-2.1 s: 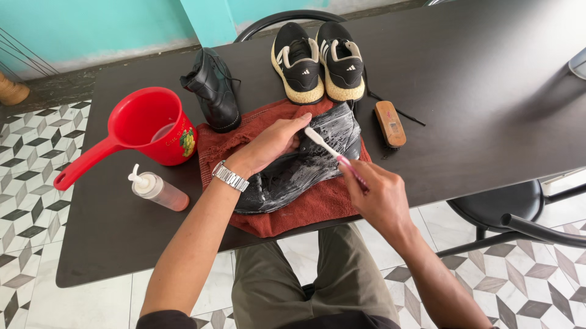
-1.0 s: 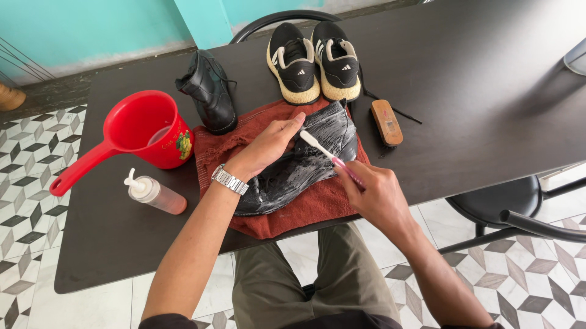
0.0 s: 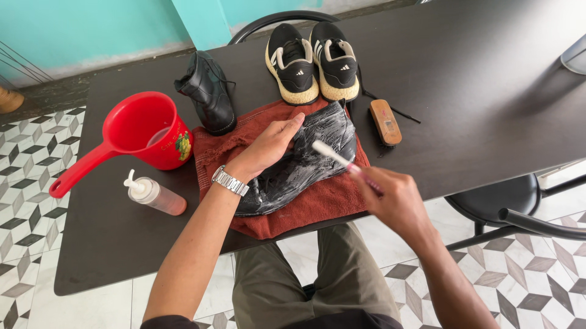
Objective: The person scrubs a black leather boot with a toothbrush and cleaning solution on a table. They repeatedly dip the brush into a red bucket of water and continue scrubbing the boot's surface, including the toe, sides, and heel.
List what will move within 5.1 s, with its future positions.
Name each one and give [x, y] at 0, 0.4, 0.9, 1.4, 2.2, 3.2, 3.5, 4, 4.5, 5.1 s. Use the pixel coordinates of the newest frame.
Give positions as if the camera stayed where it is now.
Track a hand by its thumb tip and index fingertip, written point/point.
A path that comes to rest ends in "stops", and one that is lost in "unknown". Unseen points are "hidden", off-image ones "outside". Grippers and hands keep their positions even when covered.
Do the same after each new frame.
soapy black leather boot: [299, 165] [299, 166] [300, 161] [308, 161] [295, 147] [296, 140] stops
pink and white toothbrush: [348, 165] [351, 171] [365, 169] [369, 171] [352, 162] [355, 158] [362, 157] [351, 169] [345, 169] [353, 138]
left hand: [298, 117]/[311, 119] [293, 117]/[309, 122] [297, 117]/[309, 129] [291, 186]/[266, 149] [263, 194]/[230, 158] [254, 185]/[223, 163] [247, 180]/[224, 166] [245, 176]/[226, 167] [245, 175]/[226, 168] [247, 180]/[224, 169]
right hand: [353, 179]/[353, 178] [355, 183]/[356, 182] [366, 181]/[366, 181] [373, 181]/[371, 183] [352, 174]/[355, 179] [357, 171]/[357, 179] [360, 170]/[361, 174] [349, 182]/[352, 185] [345, 182]/[347, 185] [353, 148]/[355, 156]

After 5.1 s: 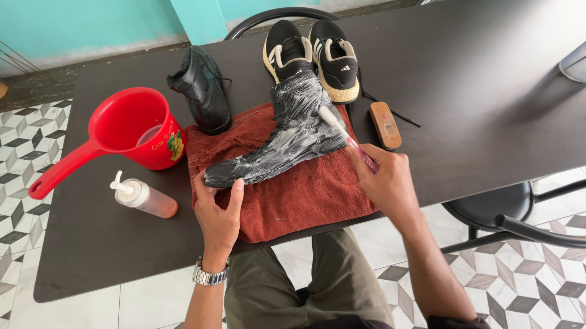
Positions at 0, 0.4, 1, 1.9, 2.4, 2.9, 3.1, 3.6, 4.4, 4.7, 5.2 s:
pink and white toothbrush: [350, 140] [359, 129] [348, 141] [360, 156] [361, 165] [355, 175] [351, 175] [364, 165] [362, 163] [348, 155] [353, 156]
right hand: [350, 150]/[352, 159] [362, 142]/[362, 153] [351, 154]/[352, 161] [362, 169]/[360, 170] [360, 176]/[357, 179] [351, 187]/[351, 192] [348, 188]/[347, 191] [363, 176]/[361, 181] [360, 173]/[358, 169] [354, 170]/[348, 147] [357, 168]/[351, 149]

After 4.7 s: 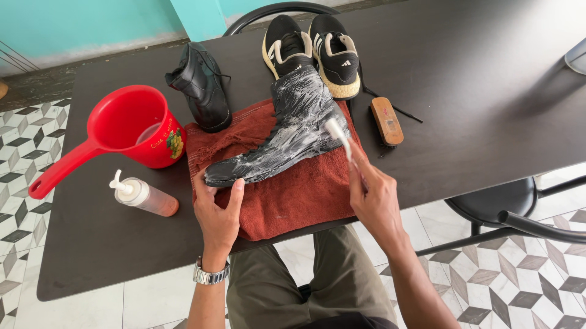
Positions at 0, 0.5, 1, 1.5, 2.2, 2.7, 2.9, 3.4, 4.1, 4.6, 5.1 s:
pink and white toothbrush: [349, 153] [354, 154] [356, 139] [361, 137] [352, 150] [351, 145] [354, 136] [345, 144] [364, 138] [359, 138] [358, 136]
right hand: [355, 168]/[349, 145] [358, 166]/[352, 147] [362, 154]/[353, 136] [366, 150]/[360, 137] [356, 166]/[351, 148] [355, 158]/[347, 142] [357, 150]/[350, 134] [351, 159]/[342, 145] [366, 152]/[359, 135] stops

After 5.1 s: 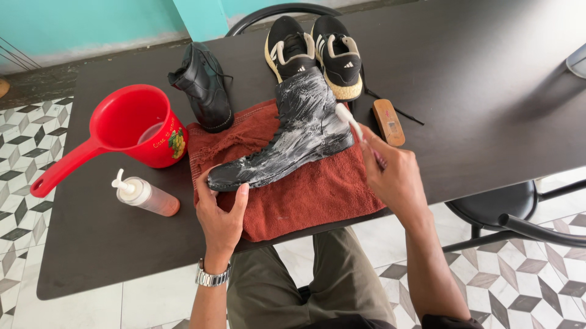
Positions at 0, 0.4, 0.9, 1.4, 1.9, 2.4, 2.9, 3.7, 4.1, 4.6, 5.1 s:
soapy black leather boot: [295, 137] [296, 138] [296, 139] [295, 137] [294, 138] [295, 136] [291, 141] [290, 160] [290, 159] [293, 162] [292, 165]
pink and white toothbrush: [361, 136] [355, 132] [352, 148] [348, 170] [350, 169] [358, 167] [326, 162] [318, 175] [335, 146] [325, 174] [277, 214]
left hand: [247, 185]/[219, 168] [246, 185]/[219, 167] [247, 184]/[219, 168] [247, 183]/[220, 169] [247, 184]/[220, 169] [244, 183]/[219, 170] [249, 192]/[220, 170] [255, 217]/[225, 175] stops
right hand: [368, 149]/[358, 134] [361, 143]/[350, 127] [358, 163]/[351, 148] [350, 185]/[343, 164] [352, 186]/[348, 165] [357, 186]/[356, 163] [325, 175]/[319, 156] [322, 188]/[318, 177] [340, 160]/[337, 151] [324, 188]/[325, 179] [280, 229]/[279, 217]

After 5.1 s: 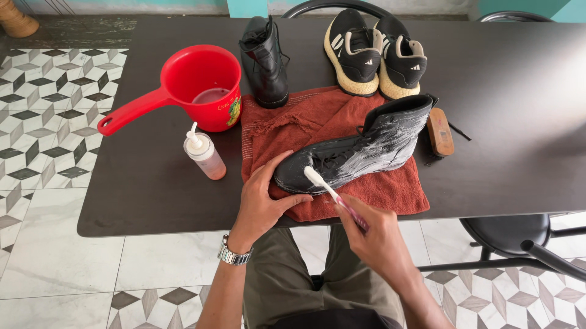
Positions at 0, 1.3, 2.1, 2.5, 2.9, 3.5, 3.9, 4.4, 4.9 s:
soapy black leather boot: [361, 152] [361, 153] [362, 151] [363, 152] [360, 150] [360, 142] [361, 133] [361, 127] [360, 128]
pink and white toothbrush: [336, 196] [326, 187] [359, 198] [376, 187] [392, 185] [400, 178] [416, 176] [373, 186] [328, 190]
left hand: [312, 199]/[291, 152] [312, 203]/[289, 153] [312, 198]/[290, 153] [312, 199]/[290, 154] [313, 200]/[289, 154] [313, 186]/[287, 154] [311, 176]/[287, 156] [307, 168]/[284, 155] [300, 170]/[282, 156]
right hand: [338, 211]/[336, 201] [334, 199]/[330, 193] [361, 211]/[357, 208] [376, 201]/[376, 196] [394, 197]/[388, 195] [396, 188]/[393, 187] [412, 186]/[410, 188] [370, 197]/[368, 199] [332, 202]/[329, 198]

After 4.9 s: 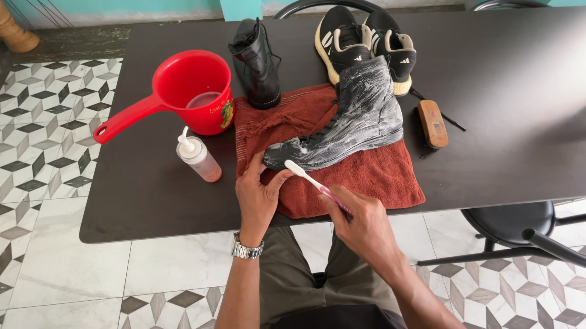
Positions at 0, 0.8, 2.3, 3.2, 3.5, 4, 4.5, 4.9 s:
pink and white toothbrush: [320, 187] [291, 173] [405, 167] [413, 145] [407, 141] [413, 133] [415, 154] [420, 159]
right hand: [324, 198]/[321, 195] [304, 182]/[311, 185] [400, 177]/[401, 178] [412, 159]/[411, 160] [404, 153]/[403, 157] [411, 143]/[408, 153] [411, 166]/[406, 175] [416, 170]/[411, 180]

